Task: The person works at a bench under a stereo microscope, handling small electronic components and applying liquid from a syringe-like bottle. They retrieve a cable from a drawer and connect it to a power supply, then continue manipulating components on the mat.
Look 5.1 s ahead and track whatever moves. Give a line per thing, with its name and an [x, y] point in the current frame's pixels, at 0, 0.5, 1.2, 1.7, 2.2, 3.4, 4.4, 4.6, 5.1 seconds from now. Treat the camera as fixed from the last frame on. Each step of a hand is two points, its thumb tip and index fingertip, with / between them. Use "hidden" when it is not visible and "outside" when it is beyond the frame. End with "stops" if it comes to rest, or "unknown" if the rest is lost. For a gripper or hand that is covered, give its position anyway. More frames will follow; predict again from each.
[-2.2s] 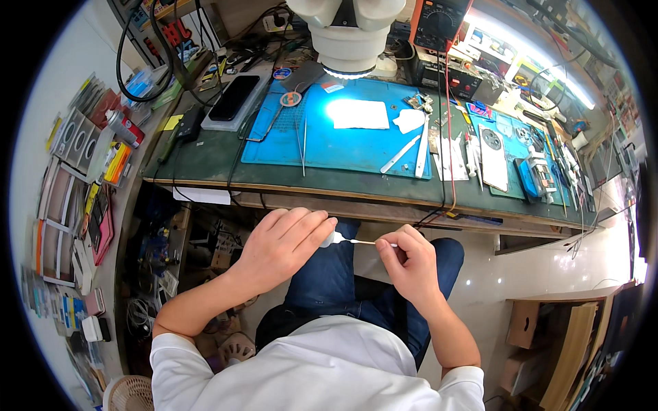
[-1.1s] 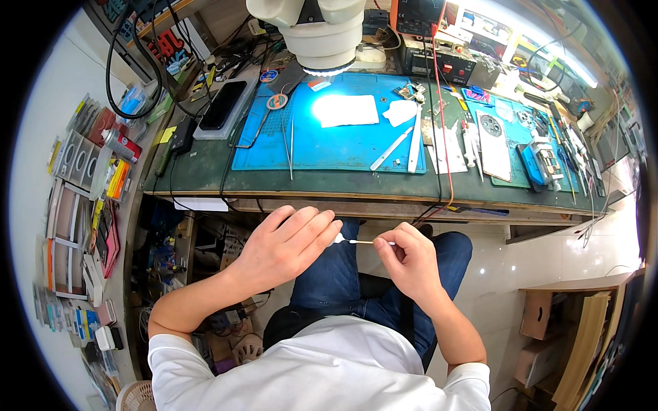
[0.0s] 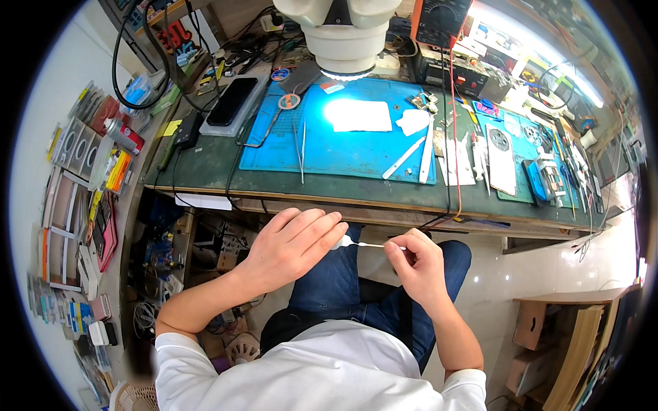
small translucent dropper bottle: [341, 241] [192, 166] [184, 148] stops
cotton swab: [377, 246] [435, 172] hidden hidden hidden hidden hidden hidden hidden
left hand: [321, 244]/[340, 226] [202, 175]/[188, 160] [258, 158]/[250, 133] [343, 150]/[337, 131] [346, 156]/[335, 141] [346, 156]/[336, 141] [330, 145]/[336, 128] [331, 151]/[338, 130] [329, 161]/[337, 133]
right hand: [390, 246]/[391, 247] [441, 171]/[433, 172] [383, 108]/[384, 106] [387, 128]/[386, 126] [392, 131]/[390, 128] [386, 129]/[386, 125] [399, 123]/[389, 115] [383, 135]/[374, 119] unknown

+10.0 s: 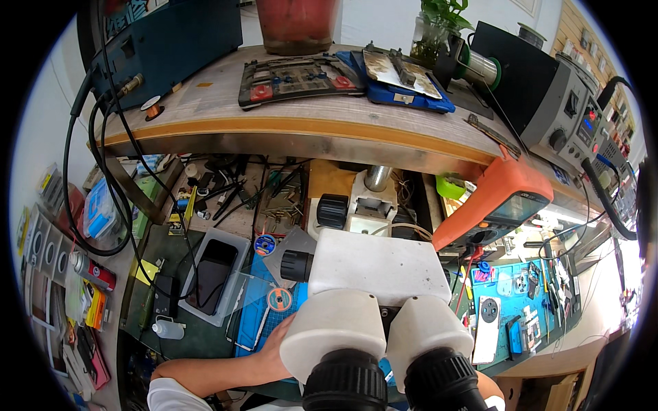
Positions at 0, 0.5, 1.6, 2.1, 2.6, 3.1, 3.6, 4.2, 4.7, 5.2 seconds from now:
right hand: [385, 330]/[364, 322] [387, 330]/[368, 316] [373, 334]/[362, 313] [375, 318]/[368, 295] [376, 311]/[371, 288] [377, 308]/[373, 285] stops

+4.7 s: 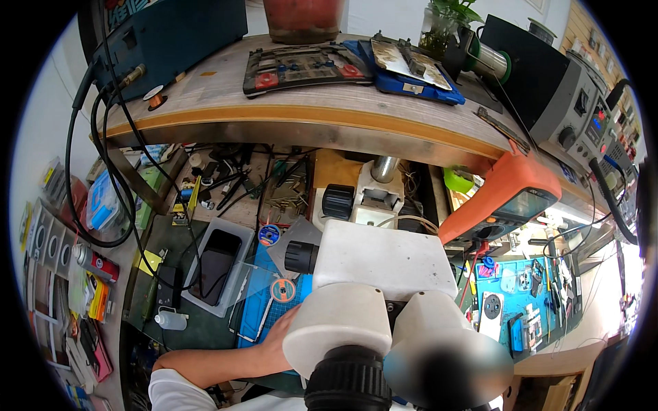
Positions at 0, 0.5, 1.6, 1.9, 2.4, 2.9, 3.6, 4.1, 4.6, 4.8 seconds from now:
left hand: [327, 351]/[334, 320] [327, 351]/[332, 318] [325, 351]/[332, 321] [324, 331]/[326, 315] [315, 336]/[325, 330] [249, 347]/[253, 334] [254, 352]/[248, 336] [223, 351]/[205, 320] [257, 348]/[213, 339] [220, 344]/[195, 335]
right hand: [383, 296]/[382, 275] [382, 298]/[381, 277] [384, 300]/[386, 280] [413, 323]/[416, 311] [453, 347]/[459, 338] [484, 349]/[487, 343] [493, 354]/[497, 341] [576, 289]/[579, 282] [575, 198]/[579, 192] [576, 184]/[579, 181]

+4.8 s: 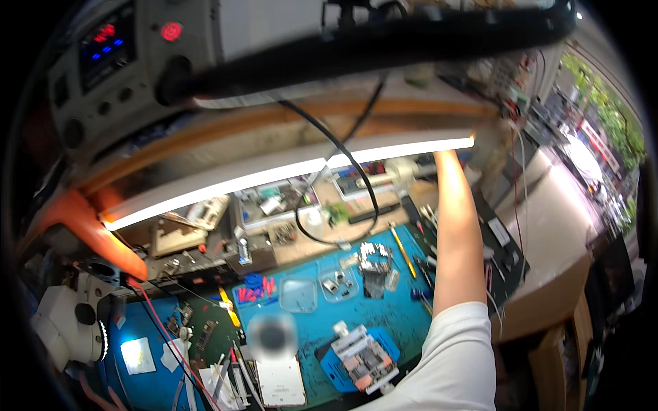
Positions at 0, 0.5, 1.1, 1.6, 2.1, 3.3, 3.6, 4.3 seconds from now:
slim black tool: hidden hidden [224, 353] hidden hidden hidden hidden [230, 336]
left hand: [101, 387]/[81, 377] [112, 381]/[87, 368] [107, 389]/[89, 381] outside outside/[201, 409] outside outside outside/[161, 407]
right hand: [435, 110]/[440, 105] [452, 145]/[451, 143] [254, 374]/[245, 364] [230, 371]/[243, 359] outside outside outside/[226, 407] [238, 350]/[250, 348]

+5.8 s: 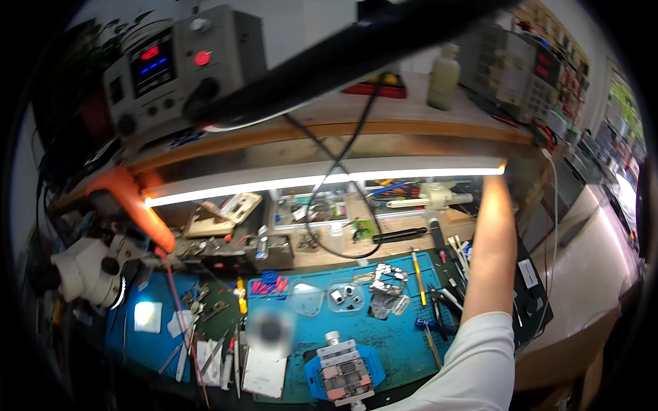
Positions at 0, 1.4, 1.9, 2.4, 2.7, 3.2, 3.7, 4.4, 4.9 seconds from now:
white cable with round silver lamp head: hidden hidden hidden outside hidden hidden outside outside [426, 396]
left hand: outside/[192, 404] [102, 407]/[96, 406] outside outside unknown
right hand: [488, 138]/[497, 138] [298, 355]/[307, 344] unknown

